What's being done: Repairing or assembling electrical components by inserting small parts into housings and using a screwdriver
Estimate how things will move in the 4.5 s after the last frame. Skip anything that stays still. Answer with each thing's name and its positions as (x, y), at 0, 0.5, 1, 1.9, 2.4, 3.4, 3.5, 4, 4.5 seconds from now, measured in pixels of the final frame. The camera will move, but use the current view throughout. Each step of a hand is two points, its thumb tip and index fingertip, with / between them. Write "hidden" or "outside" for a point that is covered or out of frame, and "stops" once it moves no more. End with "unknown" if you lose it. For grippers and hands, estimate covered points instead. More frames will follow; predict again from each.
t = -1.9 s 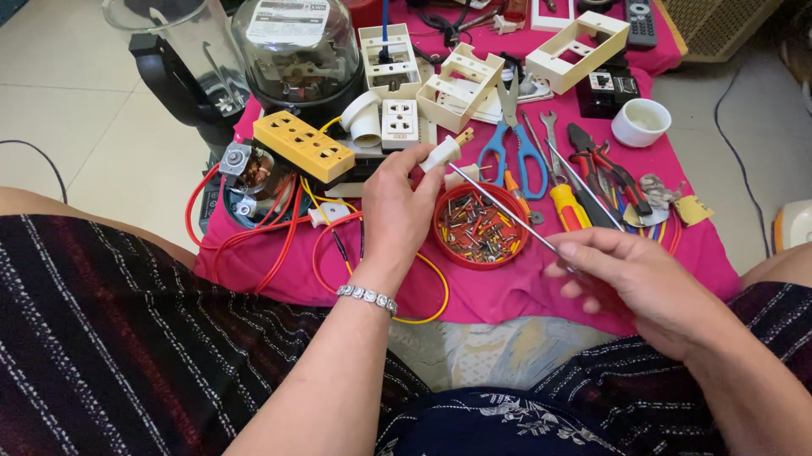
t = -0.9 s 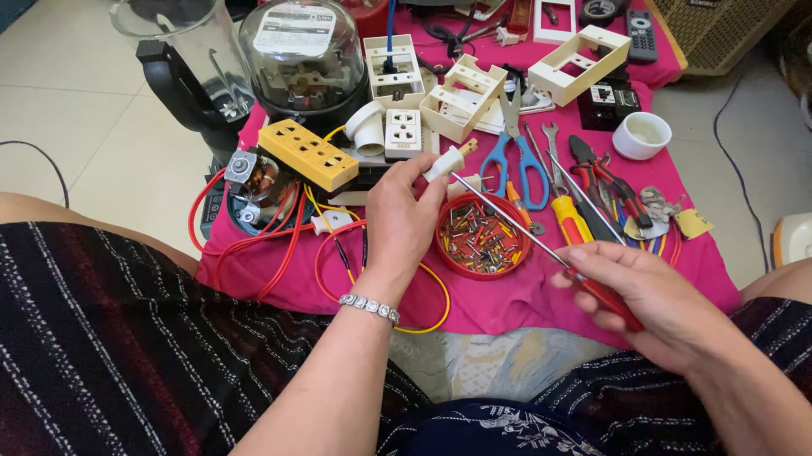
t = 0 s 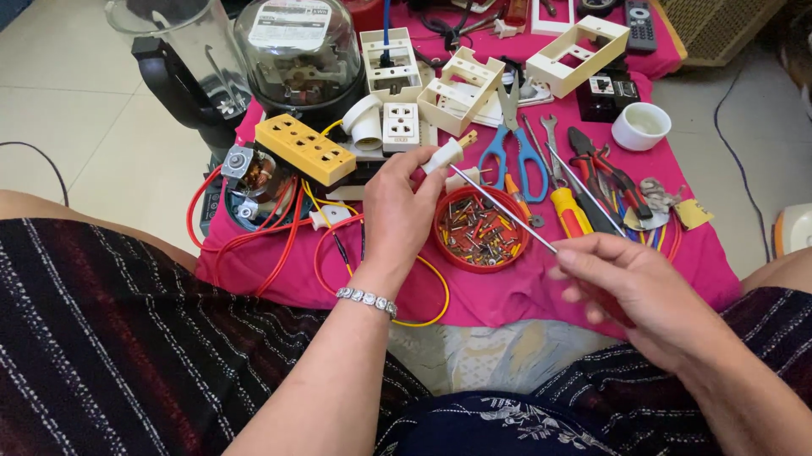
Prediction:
long screwdriver with red handle: (546, 243) (542, 245) (538, 247) (542, 248) (532, 238) (533, 159) (531, 160) (548, 151) (512, 170)
white plug with red wires: (444, 156) (444, 153) (443, 150) (447, 151) (434, 145) (505, 185) (500, 179) (463, 165) (445, 175)
left hand: (438, 175)/(434, 152) (440, 175)/(438, 150) (438, 172)/(435, 149) (442, 171)/(439, 147) (433, 164)/(426, 147) (493, 205)/(499, 175) (488, 197)/(489, 169) (464, 180)/(452, 169) (449, 186)/(437, 182)
right hand: (568, 255)/(552, 255) (568, 248)/(551, 263) (562, 247)/(544, 268) (567, 252)/(549, 267) (564, 238)/(527, 250) (532, 171)/(519, 180) (538, 173)/(521, 177) (525, 201)/(539, 184) (514, 221)/(517, 202)

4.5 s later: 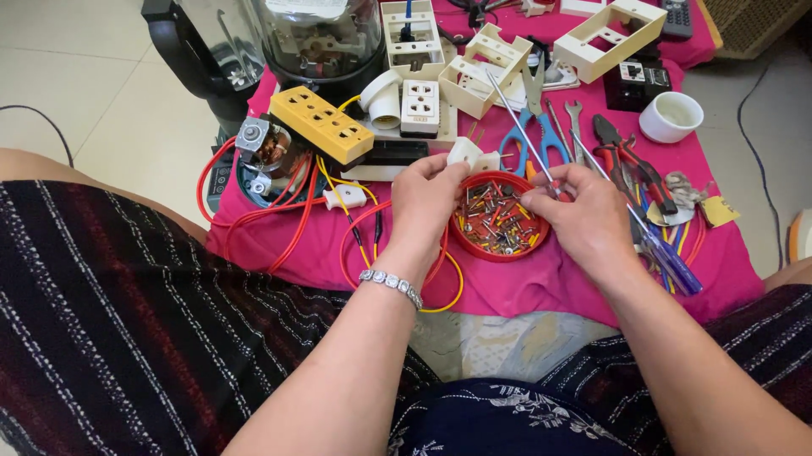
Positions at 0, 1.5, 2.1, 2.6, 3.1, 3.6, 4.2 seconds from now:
white plug with red wires: (464, 156) (465, 174) (453, 151) (449, 176) (442, 193) stops
left hand: (468, 167)/(454, 163) (462, 189)/(455, 177) (453, 158)/(444, 160) (451, 190)/(442, 181) (433, 211)/(423, 208) (384, 182)/(389, 182) (378, 205)/(372, 205)

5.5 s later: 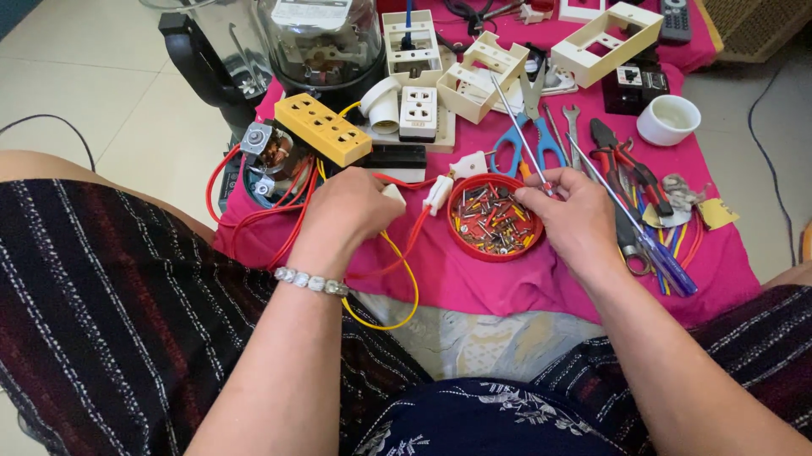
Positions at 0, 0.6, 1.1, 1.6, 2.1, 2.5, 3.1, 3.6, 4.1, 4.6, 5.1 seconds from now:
long screwdriver with red handle: (533, 160) (531, 160) (531, 157) (524, 155) (439, 168) (512, 204) (524, 238) (528, 243) (520, 251) (532, 252) (520, 251)
white plug with yellow wires: (392, 194) (408, 182) (450, 163) (456, 163) (412, 155) (410, 158) (420, 157) (424, 153) (429, 158) (433, 154) (423, 149)
left hand: (395, 205)/(385, 203) (418, 197)/(404, 185) (454, 179)/(446, 173) (461, 183)/(451, 170) (405, 176)/(401, 167) (408, 175)/(400, 167) (418, 173)/(416, 164) (417, 171)/(419, 157) (421, 171)/(419, 157) (425, 167)/(423, 154) (416, 165)/(414, 147)
right hand: (522, 198)/(529, 185) (523, 202)/(529, 189) (523, 199)/(529, 185) (523, 202)/(525, 187) (438, 211)/(442, 195) (511, 221)/(510, 200) (539, 250)/(519, 234) (563, 243)/(547, 248) (531, 272)/(510, 248) (554, 247)/(514, 269) (541, 269)/(514, 269)

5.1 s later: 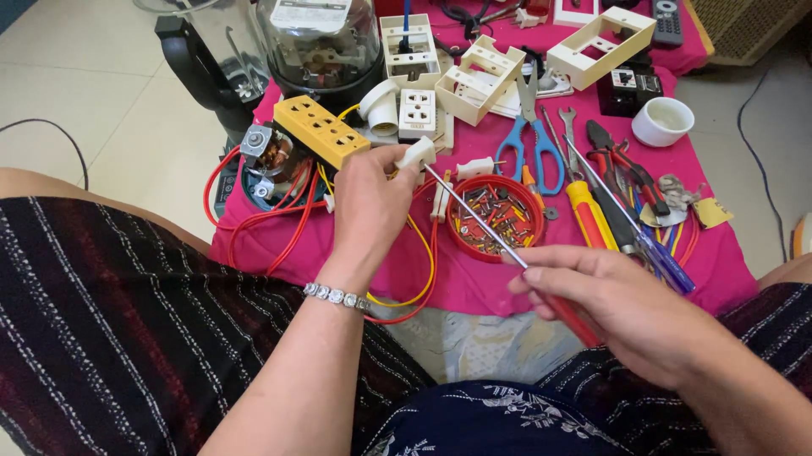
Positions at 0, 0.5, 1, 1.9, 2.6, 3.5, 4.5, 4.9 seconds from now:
long screwdriver with red handle: (515, 256) (518, 254) (524, 241) (519, 253) (517, 261) (509, 249) (521, 252) (510, 243)
left hand: (410, 170)/(408, 153) (412, 168)/(410, 154) (407, 169)/(405, 155) (410, 177)/(406, 160) (414, 182)/(415, 163) (401, 185)/(408, 166) (404, 179)/(421, 157) (413, 180)/(406, 158)
right hand: (536, 274)/(510, 273) (537, 267)/(510, 262) (527, 274)/(520, 239) (540, 264)/(514, 259) (523, 262)/(496, 268) (503, 260)/(501, 247) (515, 258)/(513, 249) (508, 237)/(499, 237)

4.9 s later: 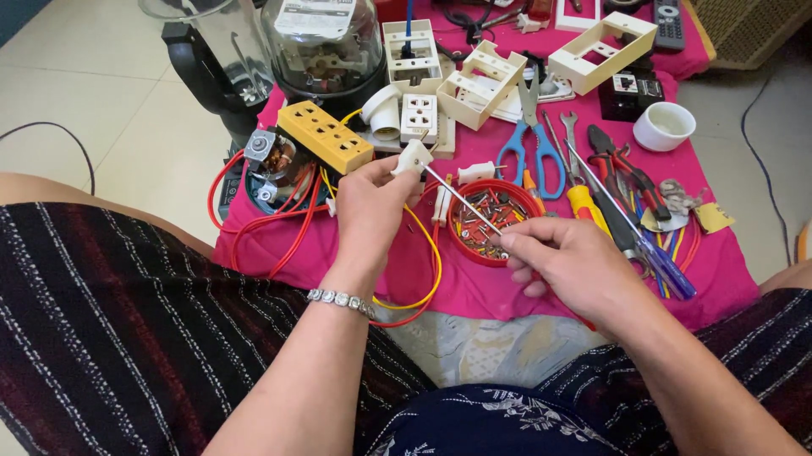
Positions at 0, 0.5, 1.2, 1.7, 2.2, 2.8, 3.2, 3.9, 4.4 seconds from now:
long screwdriver with red handle: (513, 247) (515, 247) (513, 257) (538, 258) (537, 263) (562, 257) (573, 254) (586, 244) (497, 254)
white plug with yellow wires: (411, 160) (420, 158) (426, 163) (450, 166) (451, 169) (441, 167) (393, 149) (393, 153) (390, 158)
left hand: (417, 184)/(409, 162) (417, 180)/(411, 160) (419, 181)/(424, 159) (444, 184)/(451, 160) (444, 186)/(449, 165) (438, 181)/(438, 161) (391, 166)/(390, 155) (393, 169)/(391, 159) (392, 172)/(379, 164)
right hand: (511, 241)/(502, 241) (511, 241)/(504, 241) (509, 249)/(494, 257) (526, 240)/(511, 247) (516, 248)/(512, 243) (541, 251)/(537, 249) (558, 252)/(556, 251) (570, 234)/(566, 235) (476, 245)/(467, 237)

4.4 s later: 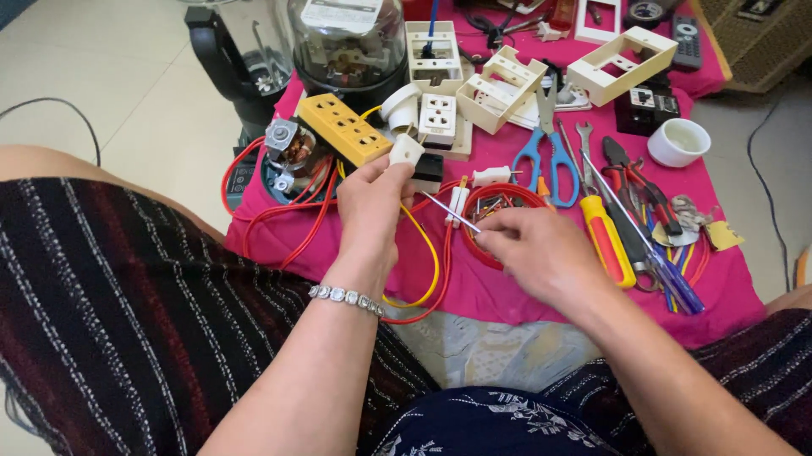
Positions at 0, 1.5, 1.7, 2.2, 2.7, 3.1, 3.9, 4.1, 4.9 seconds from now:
long screwdriver with red handle: (507, 253) (543, 176) (530, 190) (531, 195) (537, 251) (542, 258) (549, 268) (548, 268) (545, 283)
white plug with yellow wires: (406, 152) (462, 174) (465, 175) (473, 178) (442, 162) (455, 172) (462, 175) (464, 169) (476, 164)
tiny metal screw: (421, 228) hidden (472, 179) hidden hidden hidden hidden hidden hidden
left hand: (408, 165)/(393, 157) (463, 187)/(450, 182) (471, 191)/(457, 185) (474, 198)/(460, 187) (446, 179)/(435, 165) (456, 191)/(448, 175) (455, 192)/(458, 170) (455, 189)/(463, 165) (466, 182)/(472, 155)
right hand: (488, 243)/(478, 235) (495, 159)/(494, 152) (482, 184)/(482, 174) (477, 189)/(489, 176) (532, 242)/(510, 229) (526, 241)/(508, 228) (517, 257)/(514, 237) (524, 246)/(519, 249) (517, 228)/(506, 248)

